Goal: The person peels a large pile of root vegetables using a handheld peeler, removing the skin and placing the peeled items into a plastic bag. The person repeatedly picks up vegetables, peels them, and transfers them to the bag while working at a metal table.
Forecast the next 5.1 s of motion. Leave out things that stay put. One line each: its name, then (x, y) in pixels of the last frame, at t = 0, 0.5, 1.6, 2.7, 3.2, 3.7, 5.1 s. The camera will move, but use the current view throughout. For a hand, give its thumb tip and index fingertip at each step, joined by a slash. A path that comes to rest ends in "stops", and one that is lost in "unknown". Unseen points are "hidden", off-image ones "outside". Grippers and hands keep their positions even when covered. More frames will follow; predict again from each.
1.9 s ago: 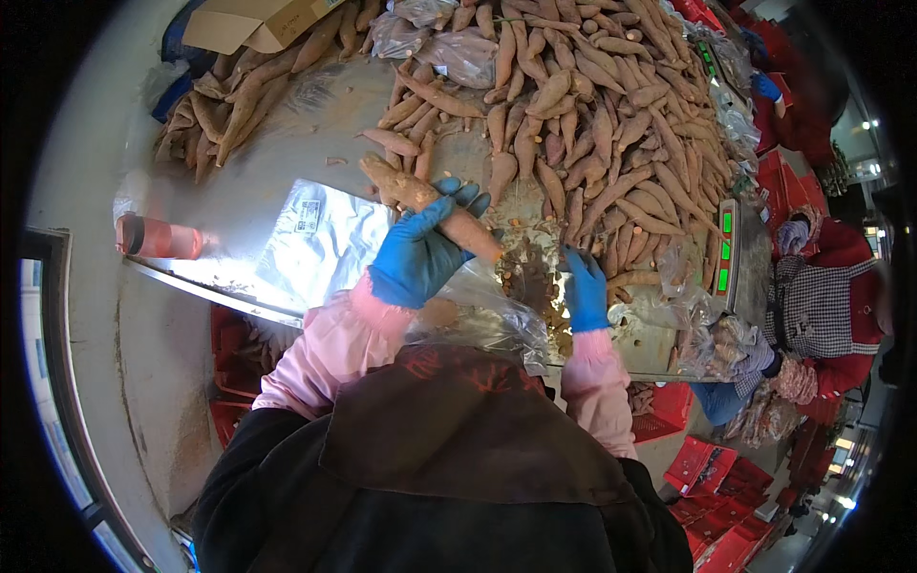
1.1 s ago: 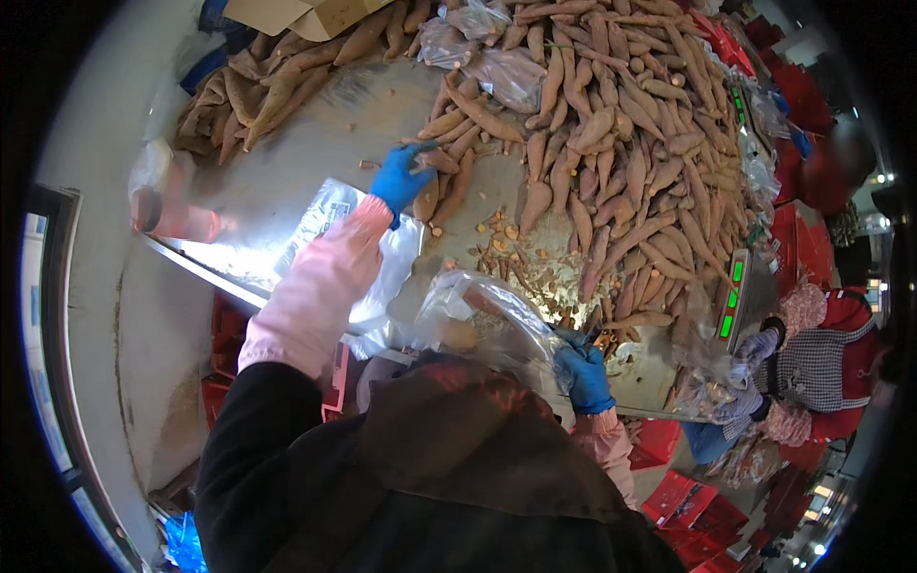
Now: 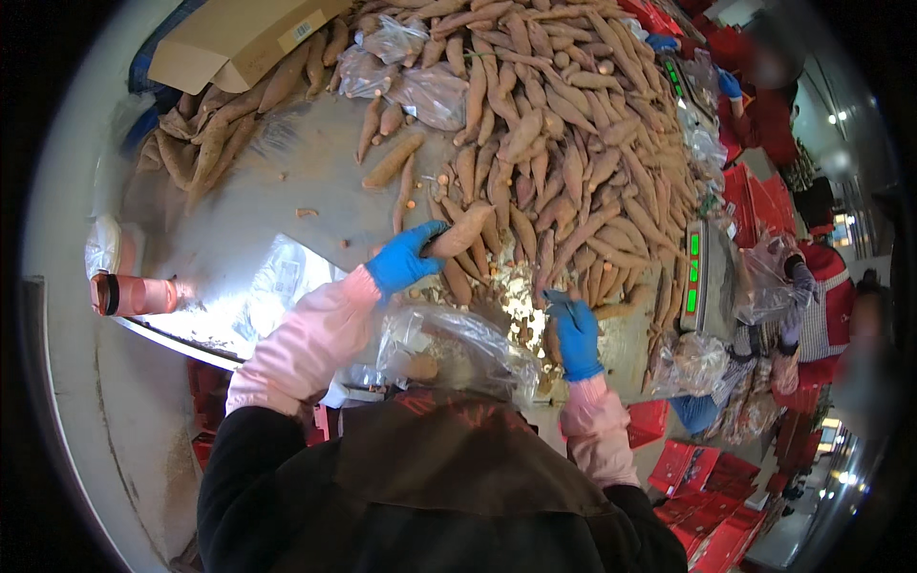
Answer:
small knife: (559, 301) (524, 274) (566, 258) (573, 341) (556, 319) (471, 290) (571, 347)
clear plastic bag: (451, 351) (451, 351) (451, 351) (463, 362) (460, 384) (460, 384) (482, 364)
small pinkish sweet potato: (404, 272) (404, 272) (404, 272) (404, 272) (420, 252) (447, 329) (489, 352)
thick tapered sweet potato: (460, 233) (495, 323) (454, 325) hidden hidden hidden hidden
left hand: (443, 265)/(446, 226) (470, 330)/(502, 299) (458, 344)/(472, 317) (391, 385)/(401, 376) (420, 267)/(419, 243) (440, 351)/(459, 324) (476, 360)/(497, 333)
right hand: (557, 308)/(551, 294) (515, 284)/(501, 283) (556, 266)/(553, 260) (546, 356)/(542, 353) (553, 330)/(546, 318) (477, 286)/(476, 272) (533, 374)/(532, 342)

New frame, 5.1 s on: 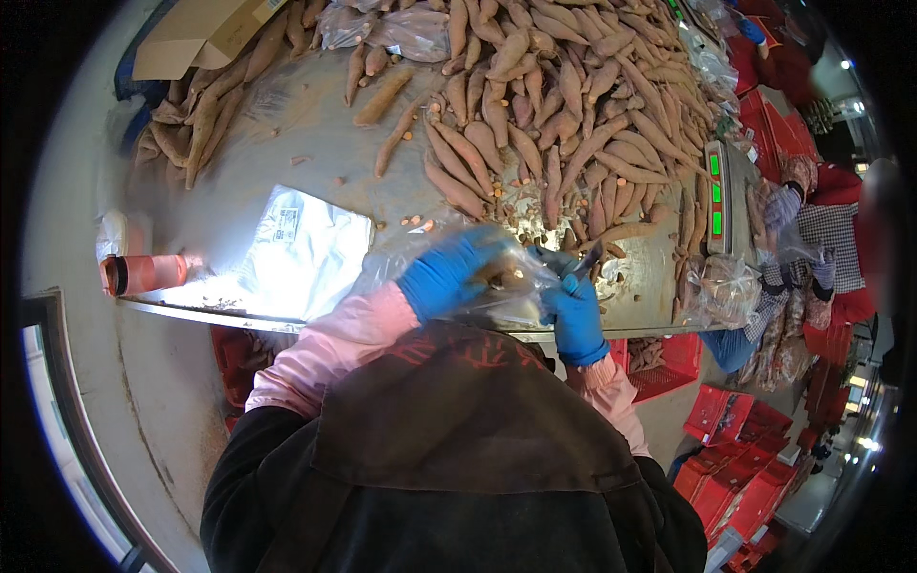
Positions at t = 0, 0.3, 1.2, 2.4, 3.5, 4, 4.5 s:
small knife: (586, 262) (585, 263) (736, 238) (473, 209) (424, 228) (487, 203) hidden
clear plastic bag: (480, 275) (468, 270) (630, 294) hidden hidden hidden hidden
clear plastic bag: hidden hidden (344, 261) (314, 249) (312, 262) (351, 267) (322, 242)
left hand: (483, 283)/(503, 250) (411, 290)/(430, 252) (450, 341)/(475, 327) (297, 256)/(290, 248) (391, 273)/(390, 270) (296, 285)/(290, 292) (285, 238)/(260, 204)
right hand: (546, 295)/(543, 259) (559, 289)/(554, 252) (705, 261)/(708, 240) (472, 214)/(464, 209) (397, 255)/(397, 253) (471, 226)/(472, 223) (460, 215)/(471, 192)

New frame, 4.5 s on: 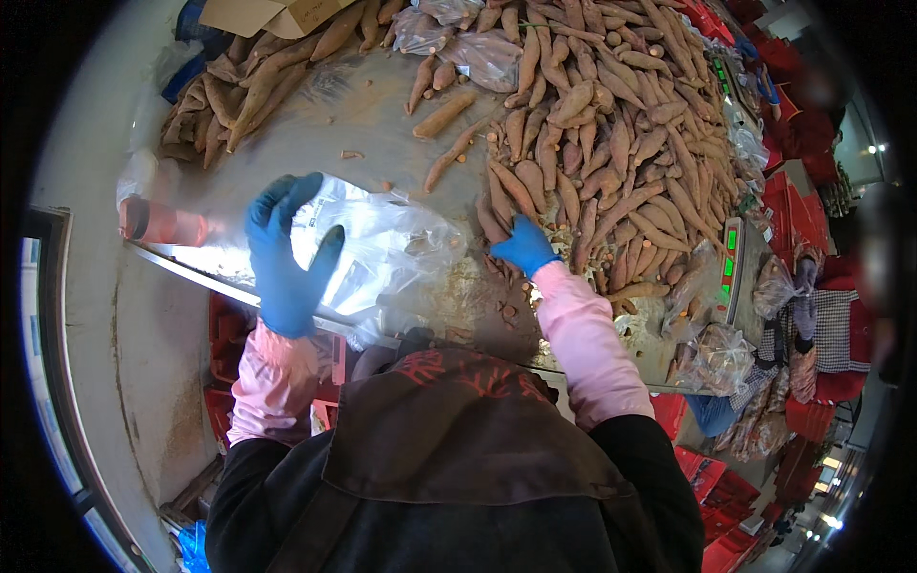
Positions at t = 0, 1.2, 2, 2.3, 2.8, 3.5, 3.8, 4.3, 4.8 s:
small knife: hidden (579, 248) (534, 234) (527, 230) (552, 234) (557, 258) (513, 306) (485, 363) (535, 258)
long slender sweet potato: (500, 198) (509, 259) (486, 274) (485, 274) (490, 240) (474, 237) (462, 242) (478, 283) (262, 328)
short plump sweet potato: (491, 226) (533, 279) (507, 239) (503, 238) (505, 214) (487, 200) (469, 206) (497, 248) (275, 321)
left hand: (337, 233)/(321, 192) (527, 302)/(537, 266) (496, 218)/(515, 221) (488, 221)/(507, 224) (515, 248)/(510, 224) (479, 185)/(486, 183) (453, 190)/(464, 186) (491, 228)/(501, 241) (269, 324)/(273, 303)
right hand: (492, 245)/(505, 225) (565, 267)/(564, 256) (536, 268)/(551, 226) (530, 259)/(545, 214) (553, 240)/(551, 231) (594, 258)/(561, 257) (497, 300)/(490, 313) (460, 357)/(474, 352) (511, 268)/(515, 272)

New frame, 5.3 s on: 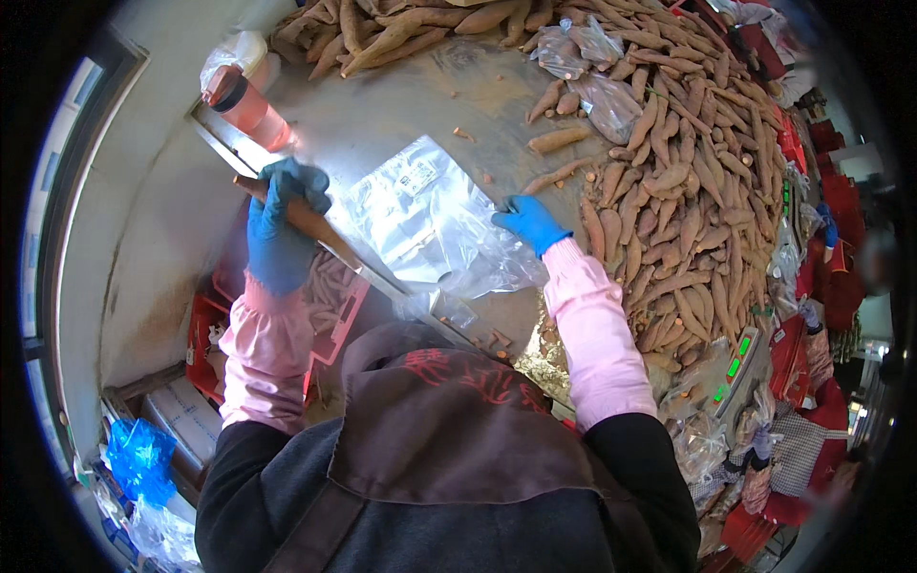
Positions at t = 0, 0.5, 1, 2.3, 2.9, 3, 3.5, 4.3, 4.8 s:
small knife: (507, 208) (609, 280) (623, 301) (621, 318) (607, 363) (629, 356) (632, 340) (600, 294) (581, 337)
clear plastic bag: (466, 244) (540, 306) (559, 321) (567, 309) (573, 336) (573, 336) (573, 336) (573, 336) (537, 303)
long slender sweet potato: (301, 218) (519, 231) hidden hidden hidden hidden hidden hidden hidden
curved reddish sweet potato: (593, 229) (593, 229) (593, 229) (510, 286) hidden hidden hidden hidden hidden
tapered brown sweet potato: hidden hidden hidden hidden (603, 341) (608, 333) (590, 299) (574, 315) (507, 281)
left hand: (280, 183)/(298, 176) (539, 250)/(540, 243) (493, 295)/(510, 278) (505, 290)/(528, 277) (537, 280)/(548, 281) (565, 299)/(574, 303) (609, 312)/(617, 303) (581, 326)/(594, 310) (496, 290)/(515, 268)
right hand: (496, 216)/(502, 216) (577, 277)/(569, 286) (607, 293)/(597, 293) (581, 322)/(578, 321) (596, 358)/(595, 362) (609, 351)/(601, 355) (620, 332)/(602, 345) (601, 307)/(604, 290) (558, 342)/(562, 328)

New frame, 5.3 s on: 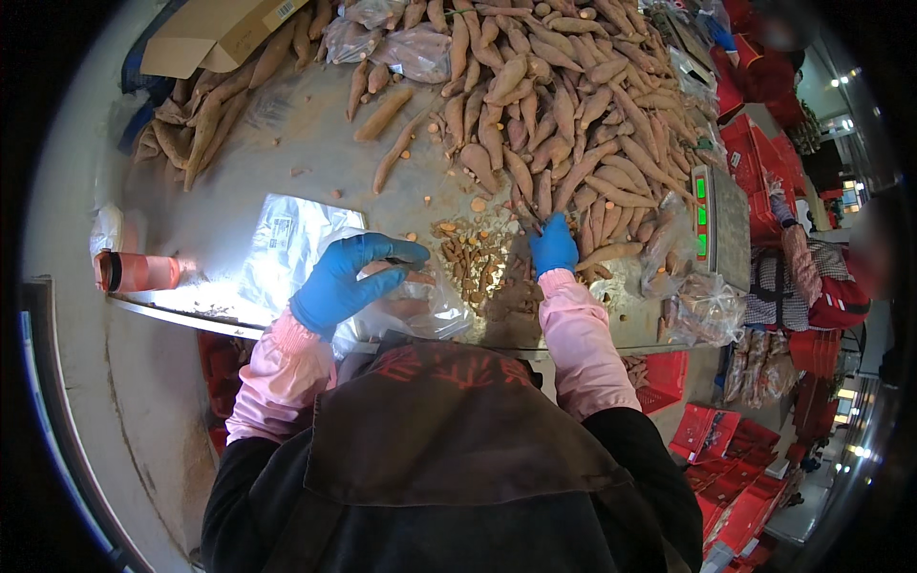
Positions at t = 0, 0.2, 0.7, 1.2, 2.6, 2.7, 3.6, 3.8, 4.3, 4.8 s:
small knife: (537, 239) (550, 224) (497, 220) (516, 222) (527, 216) (510, 209) (530, 206) (552, 213) (551, 255) (653, 440)
slim reddish sweet potato: (545, 196) (519, 193) (466, 243) (430, 197) (446, 225) (443, 221) (433, 255) (428, 264) (437, 267) (432, 245)
smooth tan sweet potato: (519, 173) (519, 173) (519, 173) (519, 173) (479, 209) (473, 201) (459, 216) (453, 225) (500, 255) hidden
left hand: (400, 274)/(414, 257) (412, 242)/(433, 237) (476, 245)/(486, 228) (420, 182)/(436, 165) (481, 225)/(480, 189) (478, 232)/(475, 191) (438, 217)/(465, 188) (437, 235)/(470, 189) (457, 247)/(465, 204) (435, 201)/(453, 191)
right hand: (532, 231)/(551, 223) (528, 233)/(537, 227) (514, 244)/(515, 224) (522, 227)/(515, 219) (511, 223)/(498, 230) (514, 220)/(509, 212) (507, 221)/(500, 214) (521, 225)/(511, 215) (521, 276)/(510, 261) (649, 423)/(634, 420)

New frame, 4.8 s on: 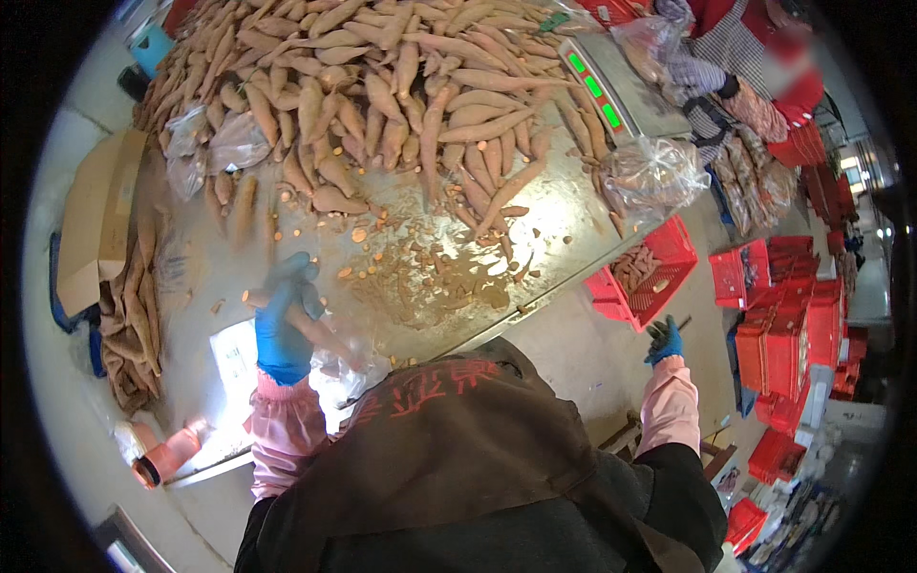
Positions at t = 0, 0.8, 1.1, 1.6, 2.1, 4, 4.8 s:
small knife: (679, 325) (439, 204) (399, 232) (355, 245) (358, 292) (387, 333) (492, 185)
clear plastic bag: (348, 372) (348, 372) (348, 372) (348, 372) (348, 372) (324, 350) (332, 353)
slim reddish sweet potato: (304, 322) (304, 318) (351, 292) (353, 302) (283, 315) (326, 347) hidden
long curved tan sweet potato: (510, 195) (418, 221) (349, 261) (362, 267) (268, 284) (317, 329) hidden
pointed reddish sweet potato: hidden hidden hidden hidden hidden (449, 225) (477, 206)
left hand: (283, 286)/(299, 260) (331, 299)/(330, 269) (380, 287)/(364, 253) (381, 307)/(367, 281) (238, 283)/(255, 248) (297, 377)/(282, 371) (279, 416)/(277, 392)
right hand: (666, 311)/(650, 315) (427, 233)/(423, 223) (410, 249)/(393, 234) (374, 248)/(364, 230) (378, 256)/(370, 277) (401, 323)/(380, 318) (476, 200)/(482, 189)

